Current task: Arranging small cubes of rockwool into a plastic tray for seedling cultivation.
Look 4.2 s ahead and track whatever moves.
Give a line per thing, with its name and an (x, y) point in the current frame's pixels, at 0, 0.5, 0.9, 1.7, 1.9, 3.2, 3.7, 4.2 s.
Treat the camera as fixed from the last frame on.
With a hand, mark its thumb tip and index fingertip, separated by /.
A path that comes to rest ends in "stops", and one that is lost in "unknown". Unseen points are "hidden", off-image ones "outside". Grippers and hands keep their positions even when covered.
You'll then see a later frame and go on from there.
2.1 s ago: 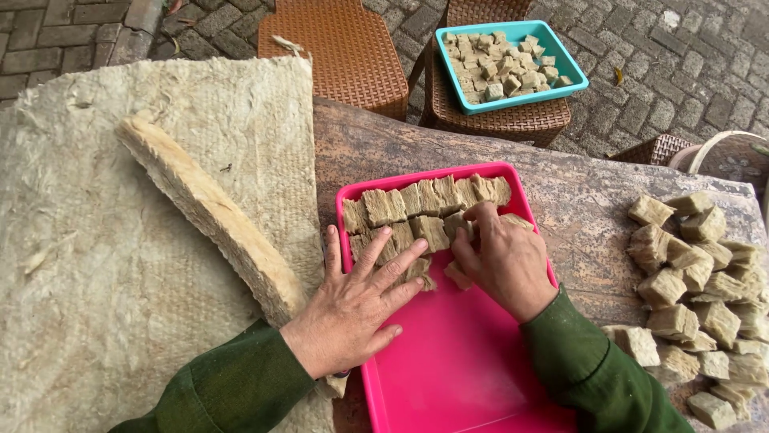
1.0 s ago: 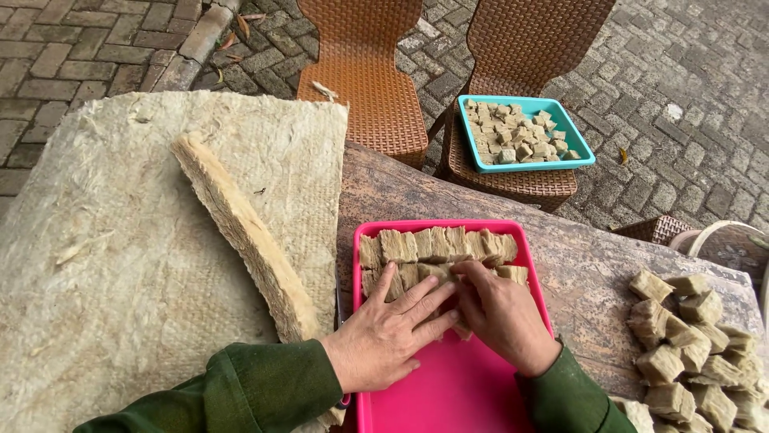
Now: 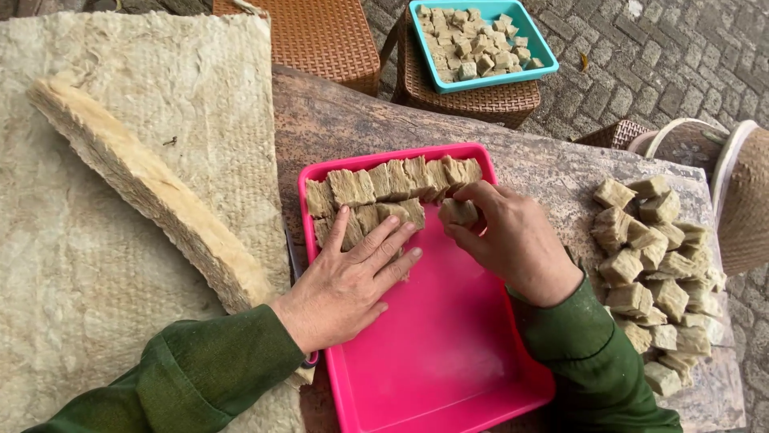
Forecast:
small rockwool cube: (457, 213) (435, 204) stops
wide rockwool cube: (485, 212) (485, 212) (485, 212) (479, 200) (471, 202) stops
small rockwool cube: (613, 194) (613, 194) (613, 194) (613, 194) (613, 194) hidden (644, 141) (445, 258)
left hand: (389, 307)/(414, 251) (390, 308)/(417, 253) (389, 312)/(419, 261) (387, 311)/(421, 254) (387, 311)/(420, 253) (402, 308)/(433, 254) (400, 312)/(437, 258) (393, 288)/(409, 271)
right hand: (449, 226)/(457, 202) (437, 223)/(443, 202) (436, 235)/(440, 217) (472, 226)/(477, 182) (456, 232)/(463, 192) (574, 180)/(593, 157) (619, 150)/(641, 136) (436, 259)/(450, 246)

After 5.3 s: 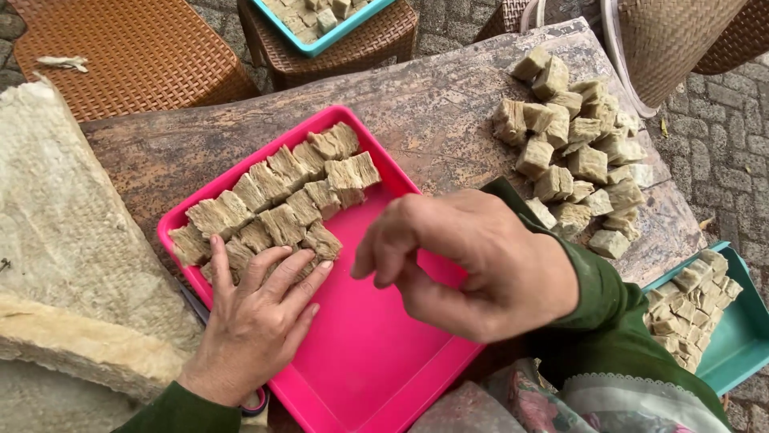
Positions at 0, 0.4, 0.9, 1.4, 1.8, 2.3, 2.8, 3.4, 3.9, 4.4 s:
small rockwool cube: (509, 118) (509, 118) (520, 125) (482, 147) (404, 166) (332, 230) (333, 237) (337, 226) stops
small rockwool cube: hidden hidden (454, 187) (454, 187) (454, 187) (454, 187) (454, 187) (505, 158) (363, 212) (329, 237)
left hand: (317, 308)/(326, 268) (314, 313)/(323, 273) (313, 312)/(322, 273) (314, 314)/(321, 273) (316, 315)/(322, 277) (313, 314)/(321, 275) (313, 315)/(323, 273) (322, 322)/(330, 280) (319, 322)/(327, 284) (316, 321)/(326, 284)
right hand: (406, 262)/(400, 275) (501, 116)/(516, 77) (508, 123)/(524, 102) (475, 145)/(477, 127) (407, 176)/(415, 138) (342, 251)/(344, 230) (346, 233)/(331, 228) (484, 149)/(507, 104) (370, 216)/(377, 189) (366, 229)/(359, 215)

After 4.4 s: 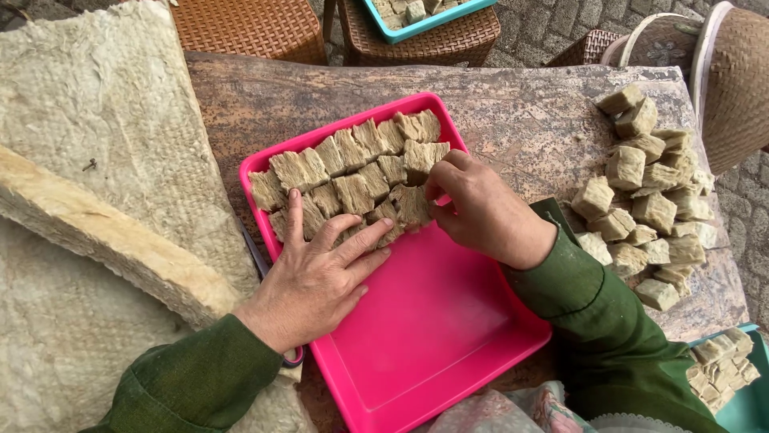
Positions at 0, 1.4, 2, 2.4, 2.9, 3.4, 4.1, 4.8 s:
small rockwool cube: (415, 206) (437, 196) stops
small rockwool cube: (592, 197) (469, 187) (443, 192) (446, 189) (460, 181) stops
small rockwool cube: (614, 224) (614, 224) (614, 224) (614, 224) (614, 224) (633, 172) (494, 181) (475, 182)
left hand: (366, 287)/(384, 254) (372, 292)/(388, 253) (371, 292)/(385, 255) (382, 312)/(406, 263) (419, 286)/(445, 233) (418, 278)/(438, 247) (428, 282)/(452, 241) (429, 283)/(448, 241)
right hand: (437, 211)/(435, 195) (463, 204)/(469, 178) (446, 218)/(453, 207) (449, 212)/(453, 201) (520, 185)/(532, 185) (609, 195)/(635, 179) (479, 193)/(499, 188) (471, 201)/(477, 179)

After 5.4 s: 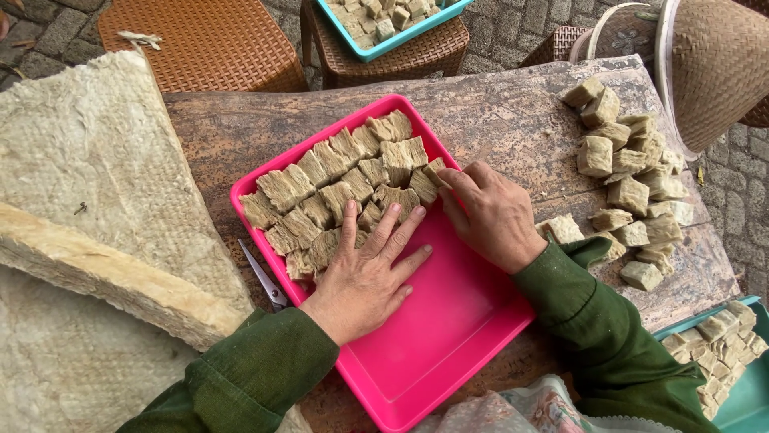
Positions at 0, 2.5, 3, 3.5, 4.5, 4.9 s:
pale rockwool cube: (561, 230) (571, 191) (361, 299) (335, 289) stops
right hand: (444, 196)/(441, 176) (563, 209)/(587, 188) (380, 328)/(381, 303) (351, 289)/(356, 287) (374, 299)/(378, 283) (593, 157)/(624, 148)

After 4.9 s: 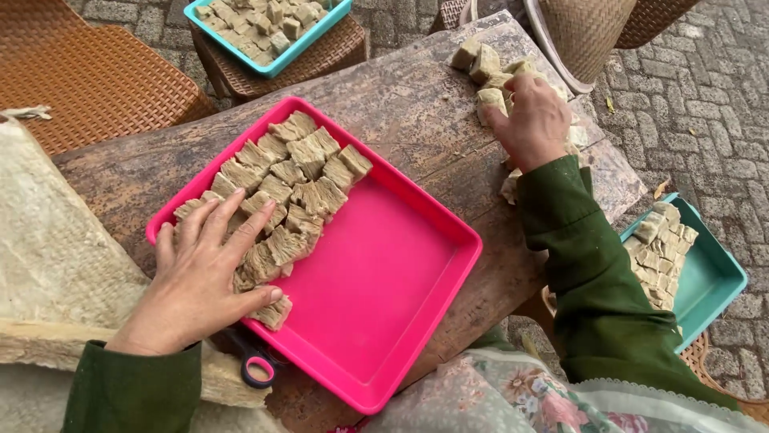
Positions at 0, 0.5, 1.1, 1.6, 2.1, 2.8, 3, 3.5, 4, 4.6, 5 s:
small rockwool cube: (491, 106) (454, 146) (277, 283) (282, 285) (269, 283) stops
small rockwool cube: (465, 53) (465, 53) (465, 53) (465, 53) (465, 53) (459, 59) (463, 74) (437, 107) stops
small rockwool cube: (484, 64) (484, 64) (484, 64) (484, 64) (484, 64) (480, 100) (479, 109) (476, 129) (365, 185) (308, 266) (297, 269)
left hand: (276, 299)/(271, 205) (282, 295)/(272, 196) (278, 306)/(271, 207) (272, 324)/(275, 209) (288, 322)/(283, 211) (290, 300)/(282, 211) (288, 305)/(288, 216) (293, 312)/(293, 223) (290, 308)/(289, 217) (299, 299)/(277, 203) (300, 305)/(279, 207)
right hand: (488, 108)/(511, 92) (476, 138)/(482, 131) (302, 283)/(303, 274) (303, 295)/(301, 271) (295, 293)/(290, 279) (457, 73)/(474, 21) (470, 87)/(464, 62) (473, 148)/(477, 81) (388, 194)/(364, 148) (327, 274)/(292, 253) (311, 284)/(282, 261)

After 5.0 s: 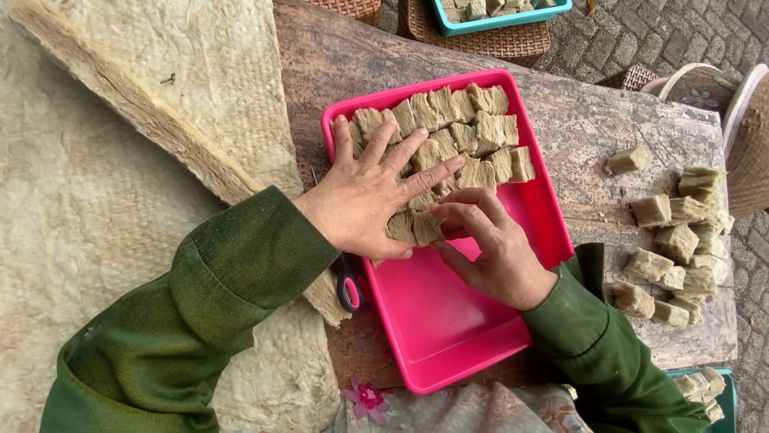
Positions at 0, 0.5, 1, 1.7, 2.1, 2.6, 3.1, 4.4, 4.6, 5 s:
small rockwool cube: (627, 160) (627, 160) (649, 161) (472, 223) (456, 230) (450, 227) (450, 227) hidden hidden hidden
small rockwool cube: (650, 210) (650, 210) (650, 210) (650, 210) (650, 210) (650, 210) (659, 190) (469, 216) stops
ragged rockwool cube: (632, 300) (632, 300) (632, 300) (632, 300) (632, 300) (632, 300) hidden hidden (624, 284) (575, 249)
left hand: (408, 258)/(456, 166) (430, 248)/(469, 163) (432, 253)/(464, 168) (422, 254)/(460, 166) (425, 256)/(464, 169) (427, 254)/(441, 233) (430, 249)/(431, 229) (431, 250)/(452, 228) (429, 249)/(453, 227) (425, 252)/(450, 231)
right hand: (439, 247)/(434, 213) (521, 192)/(530, 178) (629, 161)/(656, 147) (463, 231)/(471, 223) (454, 247)/(463, 232) (501, 219)/(517, 211) (642, 193)/(658, 187) (558, 233)/(559, 215) (627, 298)/(637, 272) (599, 265)/(611, 245)

